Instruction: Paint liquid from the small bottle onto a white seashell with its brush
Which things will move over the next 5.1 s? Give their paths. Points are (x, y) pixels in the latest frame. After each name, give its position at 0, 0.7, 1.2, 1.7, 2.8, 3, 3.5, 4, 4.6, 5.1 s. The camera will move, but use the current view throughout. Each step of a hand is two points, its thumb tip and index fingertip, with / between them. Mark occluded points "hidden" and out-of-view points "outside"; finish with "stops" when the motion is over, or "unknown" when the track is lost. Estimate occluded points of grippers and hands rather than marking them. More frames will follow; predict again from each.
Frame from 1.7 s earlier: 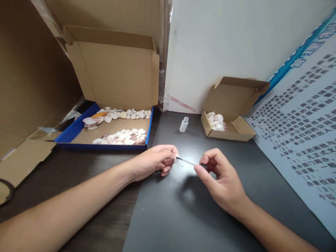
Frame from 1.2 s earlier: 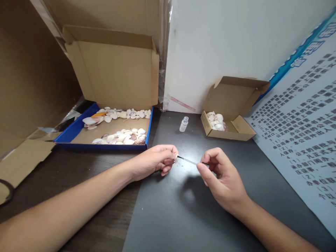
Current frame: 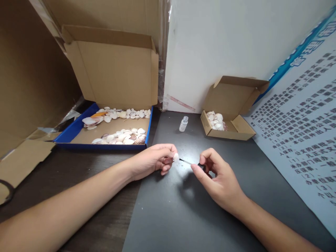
left hand: (179, 155)/(173, 159) (179, 156)/(172, 159) (183, 158)/(177, 159) (181, 161)/(175, 160) (180, 160)/(174, 159) (179, 159)/(174, 159) (181, 160)/(175, 160) (181, 160)/(176, 161) (180, 162)/(175, 163) (177, 164)/(171, 165)

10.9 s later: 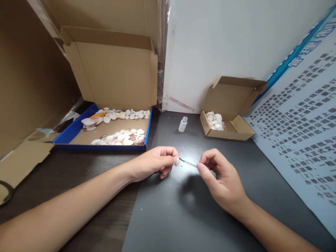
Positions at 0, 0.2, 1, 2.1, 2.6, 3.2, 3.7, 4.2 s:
thin brush with black cap: (194, 165) (194, 164) (193, 164) (191, 163) (188, 161) (193, 151) (195, 151) (206, 127)
small white seashell: (176, 161) (177, 161) (177, 161) (175, 160) (122, 134) (126, 114) hidden hidden
left hand: (181, 162)/(175, 164) (181, 162)/(175, 164) (181, 162)/(175, 163) (181, 160)/(174, 162) (124, 138)/(116, 140) (125, 119)/(127, 118) (130, 118)/(131, 115) (176, 147)/(173, 140)
right hand: (197, 164)/(201, 169) (197, 163)/(201, 167) (196, 164)/(200, 168) (193, 164)/(200, 166) (193, 159)/(198, 163) (197, 150)/(200, 151) (199, 150)/(200, 151) (211, 128)/(213, 124)

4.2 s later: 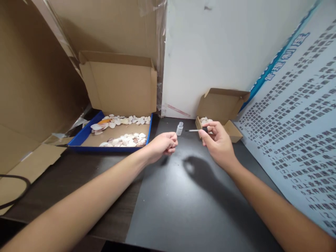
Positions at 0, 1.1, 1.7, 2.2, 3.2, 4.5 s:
thin brush with black cap: (197, 130) (187, 120) (188, 124) (192, 122) (203, 129) (185, 146)
left hand: (173, 147)/(171, 141) (182, 131)/(181, 129) (183, 131)/(182, 130) (183, 132)/(181, 131) (177, 133)/(175, 129) (171, 146)/(170, 144)
right hand: (200, 130)/(203, 128) (184, 120)/(186, 123) (188, 117)/(193, 124) (193, 115)/(199, 123) (204, 124)/(206, 130) (190, 144)/(186, 146)

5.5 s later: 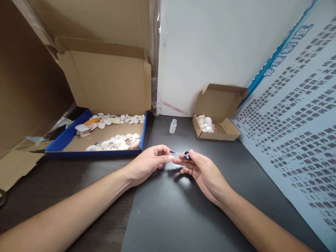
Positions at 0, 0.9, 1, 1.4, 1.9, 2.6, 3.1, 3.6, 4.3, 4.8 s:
thin brush with black cap: (180, 154) (184, 150) (182, 152) (184, 155) (187, 154) (186, 155) (187, 156) (187, 156) (186, 159) (188, 156)
right hand: (188, 150)/(182, 158) (192, 148)/(187, 154) (190, 149)/(187, 156) (190, 151)/(192, 160) (189, 155)/(195, 162) stops

